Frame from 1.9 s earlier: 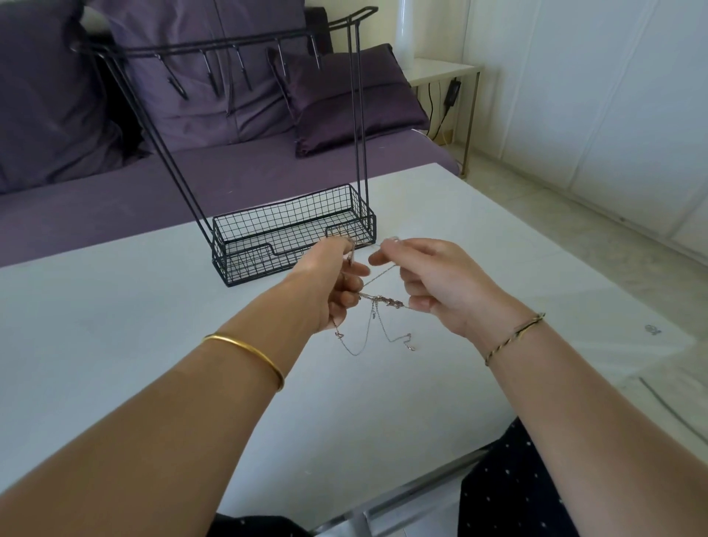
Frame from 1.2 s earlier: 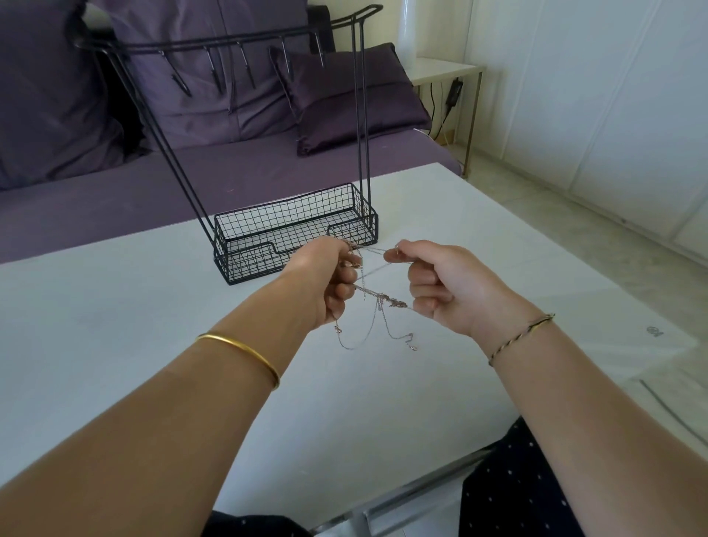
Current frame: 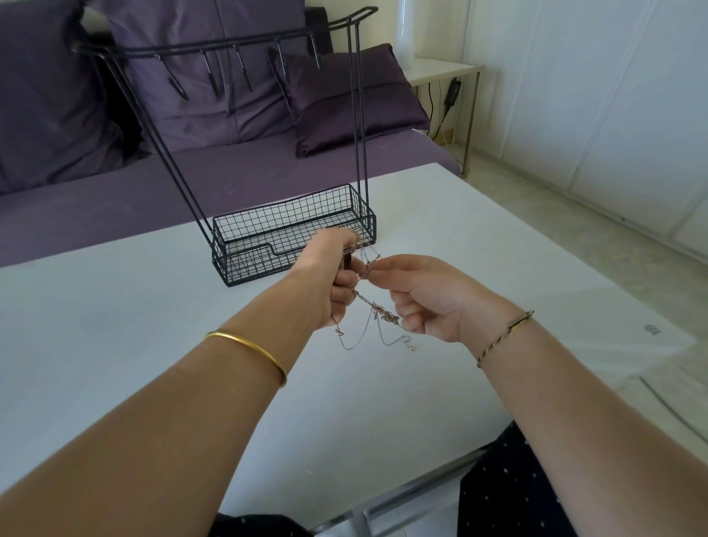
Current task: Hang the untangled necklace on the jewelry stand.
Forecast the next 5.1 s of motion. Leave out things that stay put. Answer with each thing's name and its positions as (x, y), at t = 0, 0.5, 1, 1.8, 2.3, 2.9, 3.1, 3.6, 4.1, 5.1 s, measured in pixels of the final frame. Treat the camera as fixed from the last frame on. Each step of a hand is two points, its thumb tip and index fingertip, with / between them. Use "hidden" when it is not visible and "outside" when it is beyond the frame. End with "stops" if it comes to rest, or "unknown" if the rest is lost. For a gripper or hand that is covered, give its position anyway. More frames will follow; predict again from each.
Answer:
tangled bunch of thin necklaces: (376, 309) (372, 300) (373, 306) (373, 293) (382, 289) (383, 305) (378, 307) stops
left hand: (360, 245)/(363, 267) (357, 248)/(360, 268) (364, 243)/(368, 270) (354, 259)/(361, 271) (350, 247)/(350, 244) (353, 239)/(358, 240) (350, 239)/(356, 241) (374, 266)/(371, 265) (365, 258)/(366, 257) (353, 251)/(363, 263)
right hand: (365, 278)/(369, 275) (382, 251)/(381, 249) (391, 240)/(374, 269) (411, 232)/(391, 225) (417, 263)/(397, 252) (374, 258)/(376, 261) (370, 266)/(370, 265) (388, 259)/(395, 261) (377, 267)/(373, 260) (384, 249)/(380, 251)

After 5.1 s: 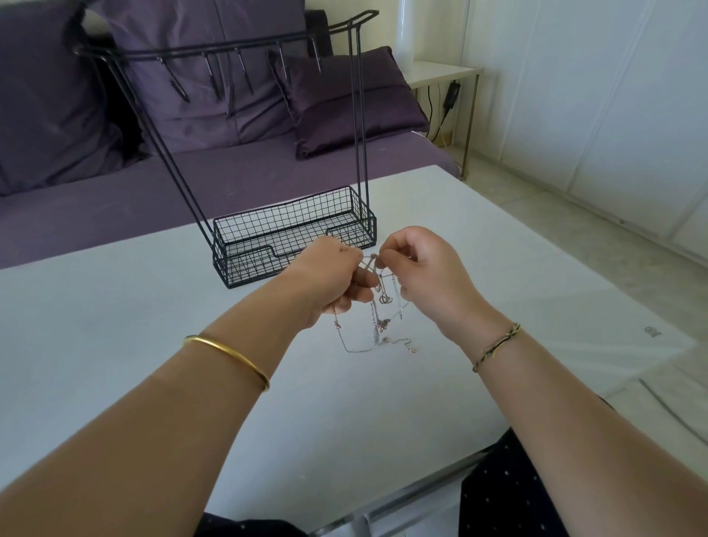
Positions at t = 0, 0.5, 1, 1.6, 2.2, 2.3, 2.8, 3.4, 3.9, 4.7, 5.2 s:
tangled bunch of thin necklaces: (379, 314) (376, 311) (381, 307) (377, 305) (379, 310) (381, 310) (383, 311) (378, 306) (374, 304) (373, 302) (368, 308)
left hand: (355, 254)/(364, 266) (347, 236)/(355, 248) (376, 261)/(378, 262) (387, 256)/(377, 263) (365, 256)/(368, 266) (363, 256)/(367, 266) (365, 281)/(371, 280) (366, 251)/(368, 265) (366, 249)/(366, 263) (367, 256)/(365, 262) (363, 260)/(366, 264)
right hand: (385, 251)/(381, 254) (370, 256)/(369, 260) (392, 250)/(388, 258) (401, 243)/(393, 254) (382, 270)/(381, 265) (375, 267)/(378, 271) (396, 241)/(390, 249) (400, 256)/(380, 252) (357, 266)/(368, 264) (390, 245)/(379, 248) (398, 244)/(386, 249)

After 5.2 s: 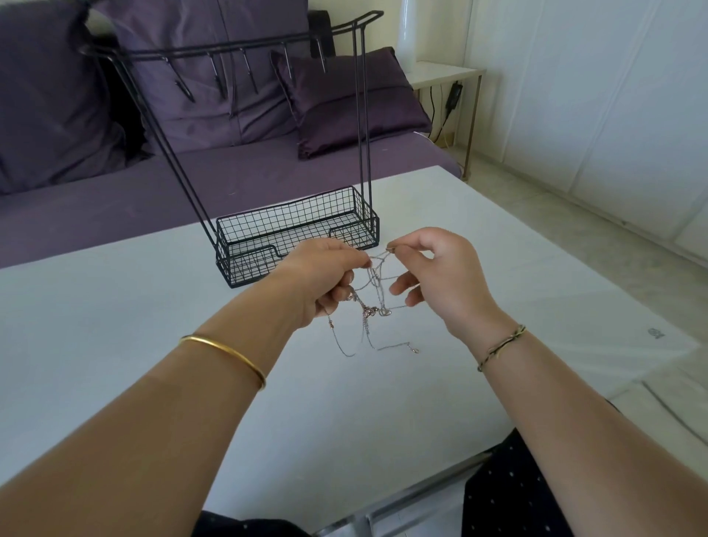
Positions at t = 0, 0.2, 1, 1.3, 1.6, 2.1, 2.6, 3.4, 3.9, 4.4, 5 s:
tangled bunch of thin necklaces: (372, 308) (369, 309) (374, 315) (375, 306) (371, 298) (374, 298) (377, 299) (349, 319) (304, 332) (318, 330) (312, 326)
left hand: (366, 260)/(370, 264) (359, 256)/(365, 267) (383, 265)/(390, 284) (378, 264)/(382, 270) (368, 246)/(371, 255) (361, 246)/(355, 253) (352, 261)/(349, 264) (285, 318)/(280, 337) (227, 338)/(225, 334) (311, 314)/(312, 319) (314, 309)/(319, 298)
right hand: (402, 244)/(390, 249) (415, 242)/(400, 243) (413, 240)/(405, 240) (410, 237)/(402, 239) (401, 237)/(394, 240) (399, 257)/(392, 240) (378, 277)/(383, 279) (382, 292)/(384, 294) (349, 297)/(336, 283) (334, 327)/(337, 335) (353, 286)/(347, 281)

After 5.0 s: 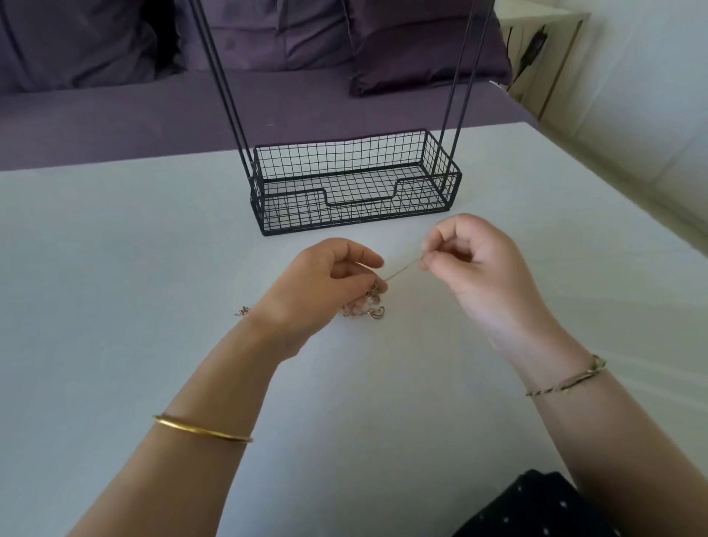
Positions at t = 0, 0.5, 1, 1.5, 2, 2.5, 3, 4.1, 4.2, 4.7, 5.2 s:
tangled bunch of thin necklaces: (366, 301) (364, 293) (368, 292) (366, 289) (368, 288) (378, 280) (389, 292) (382, 316) (380, 316) (377, 319) (384, 316)
left hand: (370, 280)/(380, 267) (379, 254)/(375, 236) (383, 248)/(376, 231) (361, 247)/(367, 226) (373, 242)/(377, 223) (374, 247)/(382, 239) (377, 272)/(402, 276) (383, 246)/(396, 244) (396, 249)/(402, 245) (422, 249)/(414, 230) (406, 218)/(412, 226)
right hand: (428, 258)/(425, 251) (393, 252)/(389, 255) (395, 254)/(396, 244) (402, 251)/(410, 244) (384, 260)/(388, 257) (406, 251)/(410, 250) (423, 263)/(427, 247) (428, 250)/(423, 233) (430, 244)/(421, 233) (421, 226)/(419, 230) (420, 232)/(417, 238)

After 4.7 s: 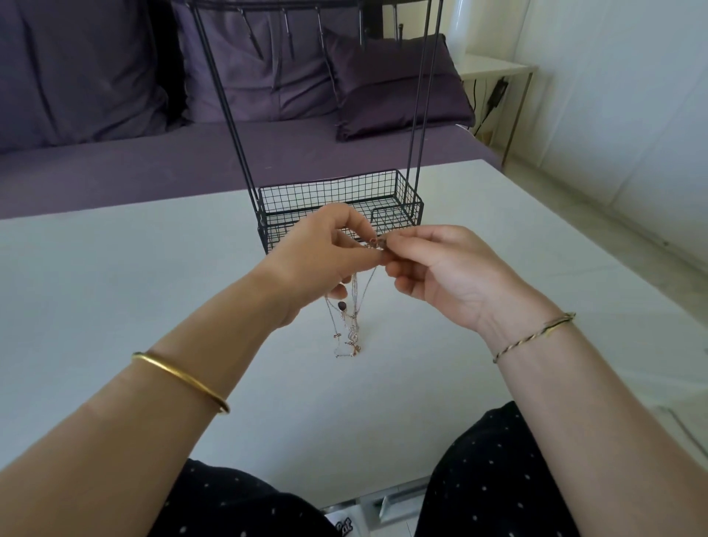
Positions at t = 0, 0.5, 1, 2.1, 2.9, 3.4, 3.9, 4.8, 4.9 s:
tangled bunch of thin necklaces: (354, 304) (359, 302) (363, 302) (377, 305) (371, 303) (372, 300) stops
left hand: (382, 254)/(376, 242) (370, 234)/(374, 239) (365, 232)/(363, 240) (357, 231)/(370, 245) (358, 230)/(359, 236) (354, 224)/(354, 233) (368, 219)/(375, 210) (362, 228)/(369, 225) (361, 230)/(368, 228)
right hand: (381, 240)/(379, 242) (381, 243)/(378, 247) (372, 245)/(367, 231) (376, 240)/(374, 239) (374, 229)/(359, 223) (372, 223)/(364, 222) (383, 224)/(373, 223) (364, 235)/(366, 226) (370, 235)/(368, 229)

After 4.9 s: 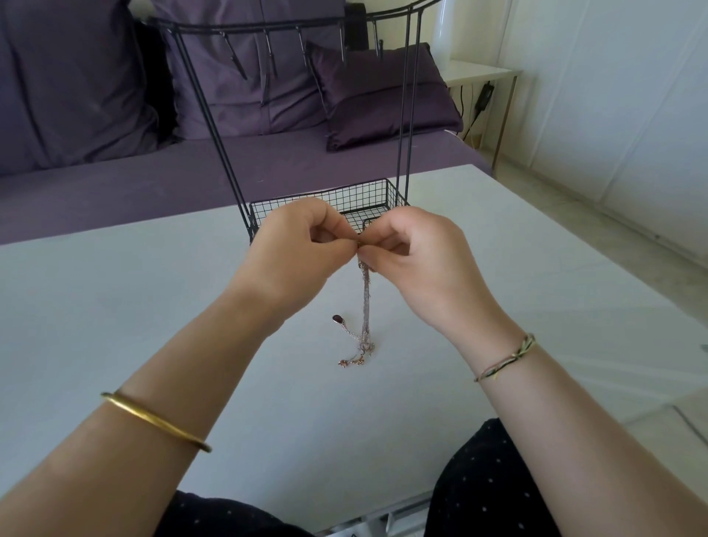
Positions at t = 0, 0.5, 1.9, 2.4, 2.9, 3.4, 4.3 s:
tangled bunch of thin necklaces: (365, 312) (360, 308) (364, 299) (364, 298) (373, 300) (373, 300) (368, 303)
left hand: (350, 244)/(356, 242) (363, 239)/(367, 232) (366, 220)/(376, 238) (352, 224)/(367, 222) (381, 228)/(380, 228) (366, 221)/(376, 222) (358, 225)/(363, 224)
right hand: (359, 249)/(357, 243) (377, 231)/(370, 236) (381, 230)/(372, 243) (386, 237)/(379, 240) (387, 231)/(380, 234) (388, 226)/(384, 232) (382, 234)/(379, 238)

